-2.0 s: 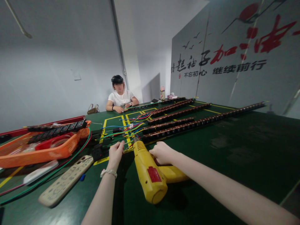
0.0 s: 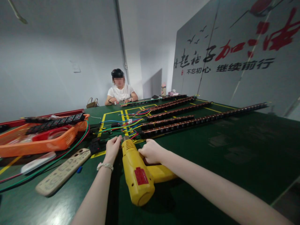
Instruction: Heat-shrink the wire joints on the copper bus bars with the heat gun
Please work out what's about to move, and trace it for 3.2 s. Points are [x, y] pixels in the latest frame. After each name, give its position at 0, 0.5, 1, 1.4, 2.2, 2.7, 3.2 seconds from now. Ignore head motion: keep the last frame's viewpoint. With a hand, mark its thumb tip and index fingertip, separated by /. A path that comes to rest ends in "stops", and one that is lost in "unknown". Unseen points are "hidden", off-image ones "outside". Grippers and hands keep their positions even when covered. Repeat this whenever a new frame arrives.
yellow heat gun: [138, 171] [138, 173] [142, 171] [150, 165] [138, 174] [153, 166] [149, 168]
right hand: [144, 158]/[143, 155] [144, 158]/[143, 155] [148, 157]/[147, 155] [154, 155]/[154, 152] [144, 159]/[144, 156] [156, 153]/[156, 152] [153, 155]/[153, 153]

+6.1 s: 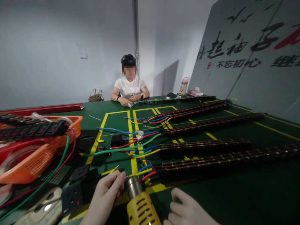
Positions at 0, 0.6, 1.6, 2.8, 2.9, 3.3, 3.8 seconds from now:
yellow heat gun: [143, 211] [167, 213] outside outside outside outside outside
left hand: [126, 173]/[121, 191] [126, 175]/[122, 194] [126, 177]/[119, 194] [127, 179]/[126, 187] [126, 178]/[125, 188] [124, 176]/[124, 186] [123, 176]/[123, 190]
right hand: [161, 218]/outside [189, 223]/outside outside outside/[151, 200] outside/[144, 203] outside/[138, 206] outside/[155, 197]

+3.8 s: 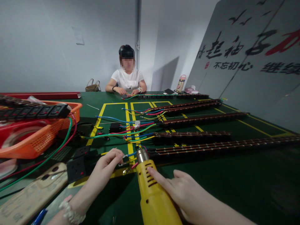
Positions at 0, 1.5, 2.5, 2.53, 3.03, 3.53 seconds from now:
yellow heat gun: [156, 198] [138, 211] [162, 214] [159, 215] outside [170, 222]
left hand: [122, 154]/[121, 165] [123, 154]/[124, 159] [123, 155]/[123, 163] [123, 155]/[123, 163] [123, 156]/[122, 160] [120, 160]/[120, 166]
right hand: [176, 199]/[149, 168] [161, 206]/[132, 175] [178, 199]/[151, 170] [176, 199]/[149, 170] [156, 202]/[131, 175] [180, 191]/[155, 166]

